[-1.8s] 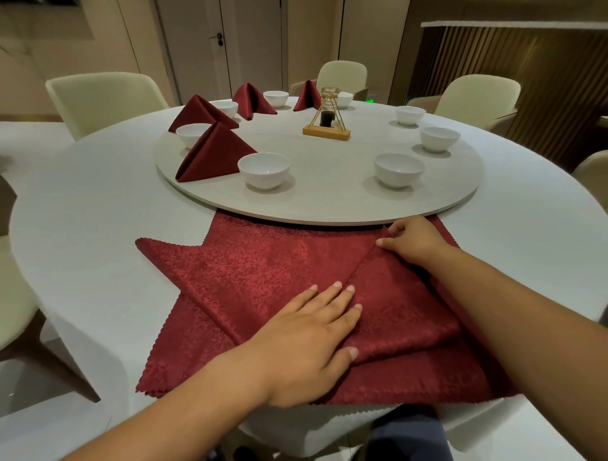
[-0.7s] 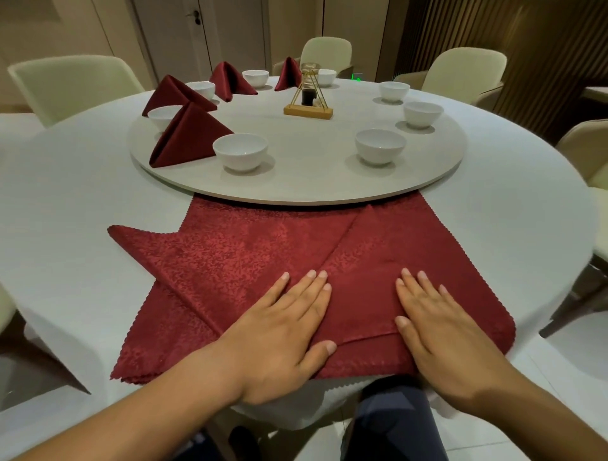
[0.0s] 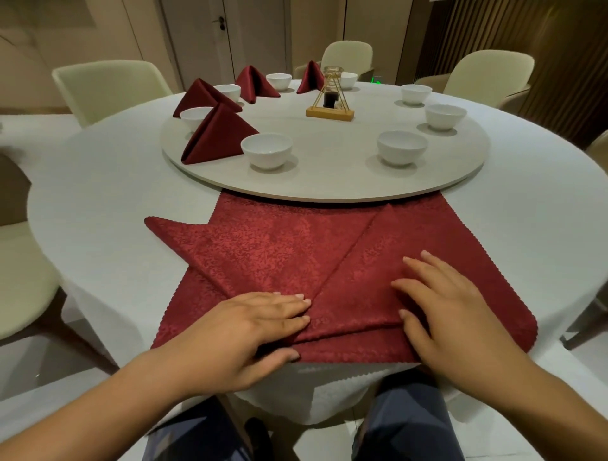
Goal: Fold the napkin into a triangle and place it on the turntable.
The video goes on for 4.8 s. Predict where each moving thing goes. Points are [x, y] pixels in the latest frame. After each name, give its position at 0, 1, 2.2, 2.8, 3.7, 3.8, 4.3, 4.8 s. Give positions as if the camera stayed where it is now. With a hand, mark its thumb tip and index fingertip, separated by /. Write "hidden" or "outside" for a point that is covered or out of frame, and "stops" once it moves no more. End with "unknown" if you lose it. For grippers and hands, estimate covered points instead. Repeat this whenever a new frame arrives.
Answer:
red cloth napkin: [313, 280] [321, 278] [360, 268] [378, 273] [383, 259] [380, 260] [376, 272] [373, 273]
left hand: [297, 349]/[313, 317] [306, 347]/[326, 330] [353, 313]/[358, 309] [311, 264]/[306, 264] [344, 246]/[322, 230] [340, 263]/[316, 233] [321, 298]/[328, 289] [323, 297]/[340, 286]
right hand: [397, 311]/[387, 282] [376, 323]/[366, 315] [371, 334]/[378, 333] [429, 320]/[449, 325] [406, 290]/[421, 283] [404, 279]/[421, 288] [413, 301]/[429, 311] [422, 301]/[425, 296]

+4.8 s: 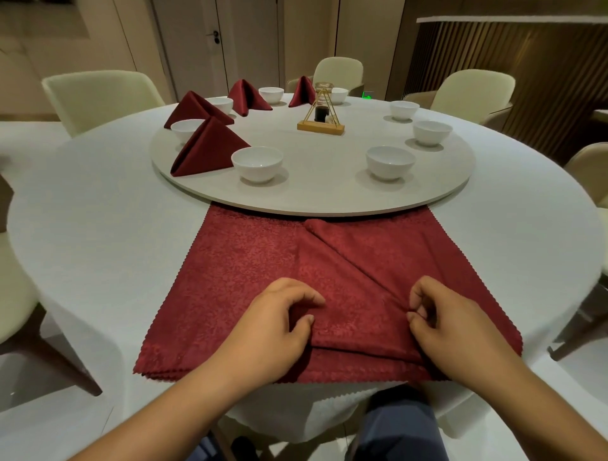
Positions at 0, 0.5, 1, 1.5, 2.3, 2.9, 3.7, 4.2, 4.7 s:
red cloth napkin: [361, 290] [371, 290] [365, 296] [385, 294] [386, 285] [373, 296] [366, 291] [390, 293] [370, 290]
left hand: [311, 314]/[329, 303] [349, 320]/[362, 298] [324, 332]/[330, 289] [354, 332]/[380, 289] [415, 361]/[422, 313] [337, 332]/[334, 289] [339, 254]/[326, 228] [372, 281]/[373, 270] [369, 333]/[387, 321]
right hand: [410, 317]/[413, 313] [390, 330]/[394, 319] [394, 346]/[394, 320] [426, 362]/[421, 350] [457, 357]/[440, 350] [455, 357]/[441, 360] [447, 354]/[451, 363] [448, 347]/[449, 358] [411, 376]/[399, 328]

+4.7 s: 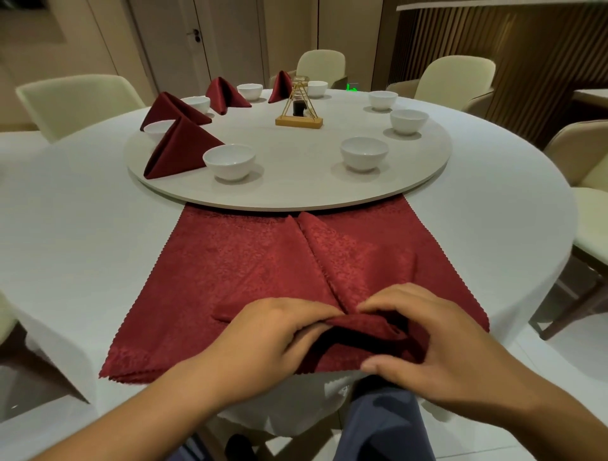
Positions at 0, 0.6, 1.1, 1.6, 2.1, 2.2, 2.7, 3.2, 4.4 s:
red cloth napkin: [328, 280] [316, 296] [312, 285] [311, 261] [301, 259] [303, 259] [304, 245] [304, 242] [307, 240]
left hand: [329, 323]/[348, 310] [255, 325]/[269, 330] [243, 280]/[245, 265] [243, 251]/[247, 242] [262, 299]/[272, 276] [262, 290]/[271, 276] [268, 257]/[276, 251] [264, 249]/[271, 247] [266, 198]/[252, 237]
right hand: [364, 362]/[356, 316] [384, 310]/[368, 308] [370, 279]/[361, 261] [374, 243]/[369, 234] [338, 311]/[337, 290] [341, 303]/[339, 289] [342, 256]/[332, 254] [343, 248]/[341, 248] [335, 238]/[344, 222]

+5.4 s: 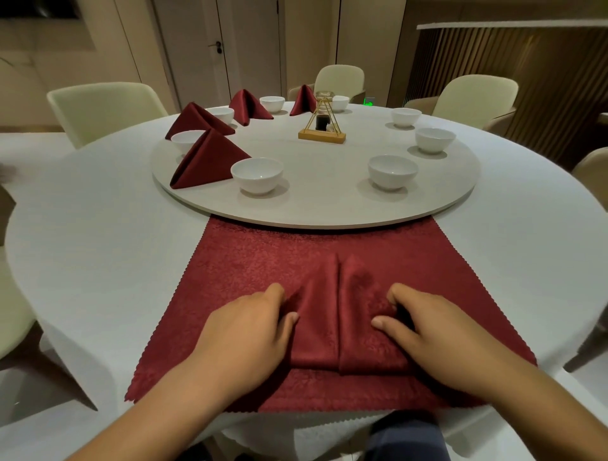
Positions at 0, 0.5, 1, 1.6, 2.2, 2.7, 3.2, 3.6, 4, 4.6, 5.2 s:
red cloth napkin: [338, 323] [336, 313] [346, 318] [353, 323] [333, 305] [328, 318] [348, 313] [348, 312] [341, 314] [343, 314] [359, 312]
left hand: [301, 307]/[277, 310] [307, 300]/[302, 277] [345, 336]/[348, 288] [342, 337]/[345, 288] [322, 358]/[325, 343] [308, 387]/[305, 318] [325, 328]/[343, 288] [338, 296]/[337, 262] [330, 277]/[335, 257] [352, 355]/[343, 336] [320, 360]/[354, 331]
right hand: [371, 320]/[399, 322] [355, 301]/[386, 299] [358, 307]/[360, 276] [421, 379]/[416, 338] [346, 359]/[333, 340] [339, 363]/[333, 352] [343, 371]/[331, 351] [355, 384]/[332, 353] [356, 382]/[330, 351] [414, 357]/[410, 344] [436, 350]/[427, 348]

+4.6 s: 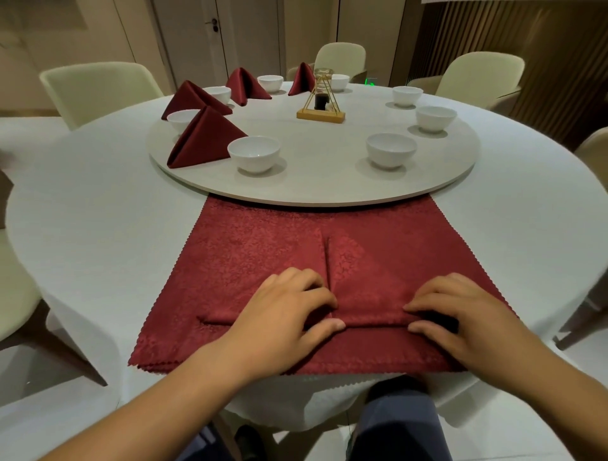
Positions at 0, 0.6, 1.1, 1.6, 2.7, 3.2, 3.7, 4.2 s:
red cloth napkin: [337, 285] [353, 282] [342, 291] [317, 279] [313, 286] [331, 287] [323, 287] [328, 284]
left hand: [345, 322]/[338, 307] [316, 329]/[348, 301] [317, 302]/[322, 296] [299, 269]/[258, 223] [285, 266]/[276, 237] [326, 281]/[324, 250] [318, 289]/[321, 249] [332, 297]/[326, 251]
right hand: [406, 324]/[402, 313] [426, 316]/[418, 315] [381, 377]/[356, 263] [345, 272]/[338, 275] [338, 272]/[329, 258] [344, 266]/[341, 265] [337, 318]/[331, 268] [380, 302]/[370, 277]

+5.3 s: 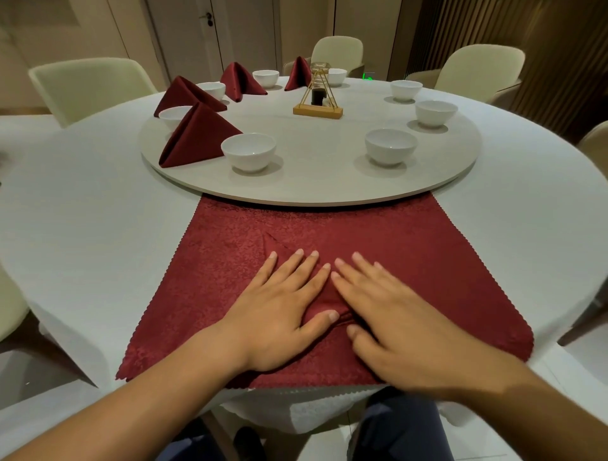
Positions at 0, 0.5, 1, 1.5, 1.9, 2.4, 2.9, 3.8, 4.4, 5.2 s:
red cloth napkin: [326, 297] [311, 294] [306, 290] [302, 287] [321, 272] [325, 288] [320, 290] [327, 157] [323, 147] [321, 148]
left hand: [335, 313]/[331, 260] [300, 277]/[291, 240] [287, 278]/[287, 261] [292, 293]/[292, 273] [280, 262]/[283, 236] [316, 268]/[310, 216] [323, 259]/[314, 230] [325, 129]/[322, 120] [323, 191]/[314, 172] [328, 212]/[323, 174]
right hand: [349, 323]/[325, 266] [340, 336]/[333, 278] [336, 339]/[331, 277] [316, 327]/[316, 308] [338, 253]/[337, 259] [329, 255]/[333, 227] [327, 239]/[323, 235] [330, 118]/[334, 121] [345, 172]/[338, 174] [339, 207]/[332, 193]

